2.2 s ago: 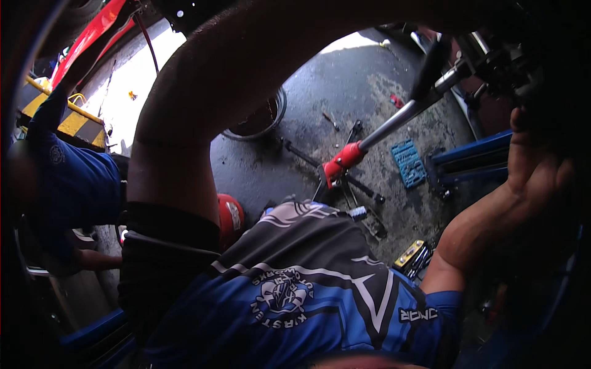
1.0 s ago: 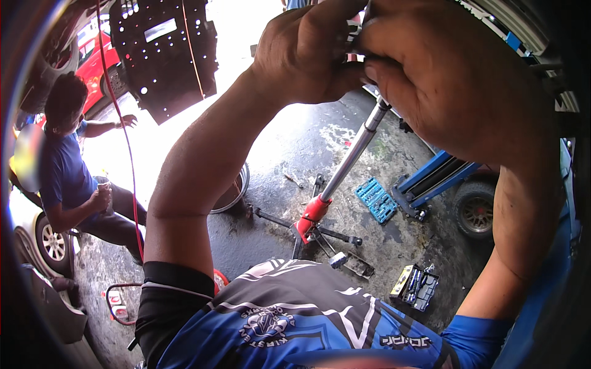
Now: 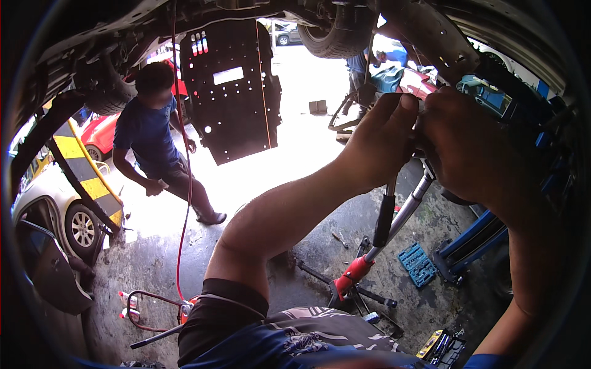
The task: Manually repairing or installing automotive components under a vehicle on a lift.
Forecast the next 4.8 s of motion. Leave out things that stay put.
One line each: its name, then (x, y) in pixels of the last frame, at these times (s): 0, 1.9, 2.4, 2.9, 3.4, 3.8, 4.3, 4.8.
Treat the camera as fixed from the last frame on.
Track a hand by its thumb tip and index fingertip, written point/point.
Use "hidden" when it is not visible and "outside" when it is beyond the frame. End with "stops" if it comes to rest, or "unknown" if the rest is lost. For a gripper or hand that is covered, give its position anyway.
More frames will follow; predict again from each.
ratchet wrench with black handle and socket extension: (391, 184) (389, 175) (385, 181) (391, 178) (411, 149) (422, 148) (411, 162) (411, 163)
dark metal drivetrain housing with attached cable: hidden hidden hidden hidden (484, 151) (484, 151) (481, 147) (481, 140)
left hand: (406, 92)/(419, 99) (419, 125)/(416, 106) (415, 118)/(416, 104) (429, 130)/(429, 111) (427, 119)/(431, 110) (435, 122)/(434, 112) (434, 120)/(433, 123) (440, 129)/(430, 130)
right hand: (430, 134)/(428, 134) (470, 214)/(475, 219) (417, 187)/(434, 186) (405, 189)/(419, 189) (415, 180)/(427, 180) (426, 188)/(438, 179) (496, 171)/(475, 144) (492, 151)/(485, 133)

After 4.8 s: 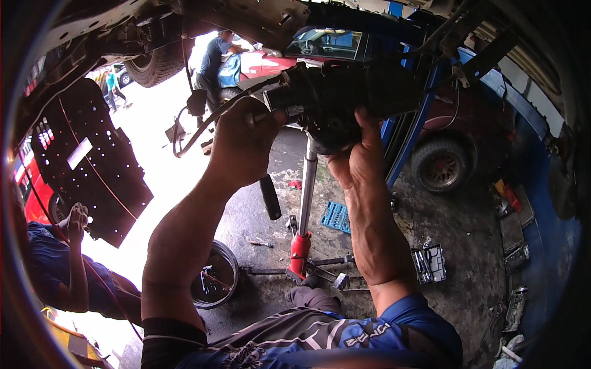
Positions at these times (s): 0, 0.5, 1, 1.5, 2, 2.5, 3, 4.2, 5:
ratchet wrench with black handle and socket extension: (264, 175) (259, 170) (247, 156) (258, 126) (244, 116) (249, 62) (248, 126) (253, 140) (253, 134)
dark metal drivetrain housing with attached cable: (342, 100) (339, 102) (320, 98) (308, 95) (309, 96) (308, 103) (307, 106) (308, 100) (304, 100)
left hand: (281, 116)/(270, 122) (277, 108)/(267, 110) (246, 90)/(245, 98) (256, 92)/(263, 68) (260, 78)/(248, 76) (259, 76)/(239, 65) (251, 89)/(246, 74) (255, 100)/(254, 94) (257, 94)/(252, 87)
right hand: (362, 108)/(344, 90) (340, 173)/(341, 162) (339, 119)/(312, 57) (327, 118)/(292, 55) (325, 117)/(292, 55) (301, 78)/(286, 48) (260, 78)/(262, 71) (344, 122)/(299, 55) (341, 126)/(293, 51)

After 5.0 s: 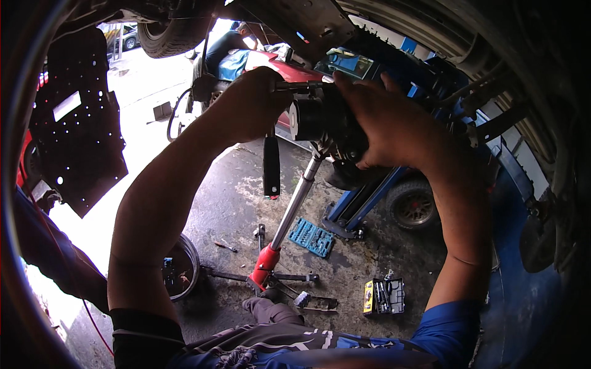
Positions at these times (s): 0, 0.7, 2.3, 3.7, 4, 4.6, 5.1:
ratchet wrench with black handle and socket extension: (272, 143) (266, 124) (283, 133) (266, 138) (264, 124) (263, 126) (263, 130)
dark metal drivetrain housing with attached cable: (338, 125) (337, 124) (349, 135) (352, 137) (352, 131) (350, 130) (349, 126)
left hand: (289, 103)/(283, 92) (292, 102)/(285, 82) (288, 85)/(290, 82) (281, 123)/(284, 120) (274, 102)/(275, 85) (278, 80)/(287, 88) (285, 97)/(287, 85)
right hand: (362, 158)/(342, 72) (363, 158)/(340, 71) (308, 83)/(307, 77) (393, 147)/(395, 118) (395, 154)/(395, 118) (397, 151)/(397, 116) (395, 146)/(398, 110)

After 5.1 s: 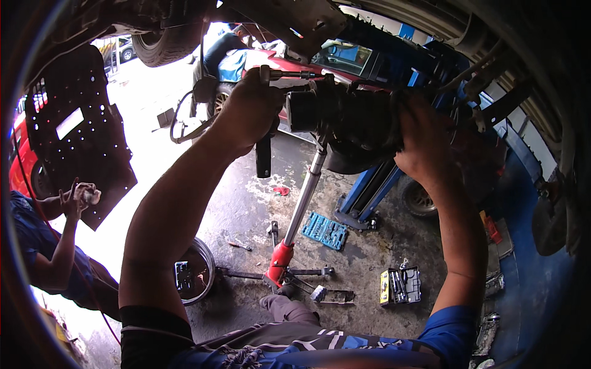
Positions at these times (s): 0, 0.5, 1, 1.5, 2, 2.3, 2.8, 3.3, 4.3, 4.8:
ratchet wrench with black handle and socket extension: (264, 129) (264, 120) (264, 127) (282, 126) (286, 52) (263, 33) (267, 32) (275, 43) (245, 34) (252, 178)
dark metal drivetrain housing with attached cable: (351, 118) (352, 120) (353, 119) (352, 126) (352, 126) (342, 120) (331, 123) stops
left hand: (282, 94)/(284, 83) (275, 102)/(274, 95) (270, 86)/(277, 84) (275, 74)/(282, 84) (271, 65)/(302, 74) (334, 128)/(259, 68) (291, 74)/(291, 62) (302, 79)/(270, 52) (266, 72)/(264, 67) (237, 135)/(243, 122)
right hand: (399, 135)/(398, 98) (401, 143)/(398, 101) (396, 141)/(397, 100) (397, 165)/(403, 102) (277, 51)/(281, 27) outside/(272, 7) outside/(261, 13) outside outside (495, 204)/(494, 202)

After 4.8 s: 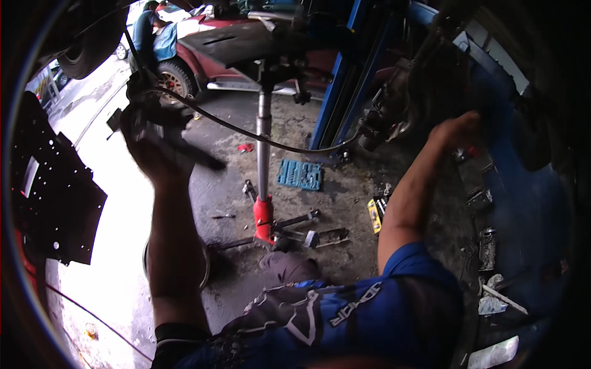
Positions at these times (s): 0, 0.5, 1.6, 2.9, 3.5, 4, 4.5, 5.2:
ratchet wrench with black handle and socket extension: (180, 148) (281, 199) hidden (265, 192) (325, 176) (385, 168) (394, 154) (342, 157)
dark metal drivetrain housing with attached cable: (406, 97) (406, 97) (406, 97) (333, 95) (376, 111) (376, 111) (368, 127) (233, 32)
left hand: (151, 110)/(155, 94) (278, 196)/(270, 183) (275, 194)/(279, 186) (267, 188)/(263, 172) (319, 183)/(323, 177) (327, 169)/(298, 146) (328, 194)/(313, 174) (160, 65)/(157, 42)
right hand: (467, 114)/(465, 112) (294, 209)/(291, 186) (328, 142)/(327, 135) (313, 106)/(307, 96) (333, 181)/(329, 158) (385, 142)/(378, 146) (389, 135)/(383, 127) (334, 144)/(321, 137)

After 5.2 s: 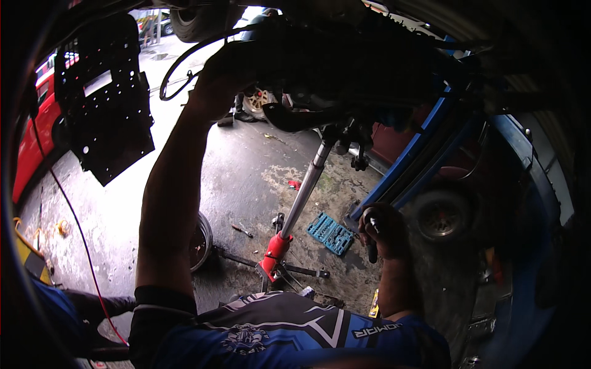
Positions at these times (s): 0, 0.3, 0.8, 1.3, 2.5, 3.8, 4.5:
ratchet wrench with black handle and socket extension: (372, 235) (372, 229) (372, 177) (359, 36) (284, 10) (284, 18) (295, 13)
dark metal drivetrain housing with attached cable: (328, 78) (339, 76) (340, 91) (329, 83) (340, 90) (342, 91) (345, 95)
left hand: (256, 75)/(262, 54) (282, 50)/(292, 50) (288, 64)/(301, 67) (290, 68)/(286, 56) (301, 49)/(302, 43) (300, 46)/(300, 44) (310, 58)/(309, 43)
right hand: (370, 220)/(364, 209) (372, 208)/(367, 198) (371, 162)/(373, 144) (374, 49)/(367, 20) (272, 1)/outside outside outside

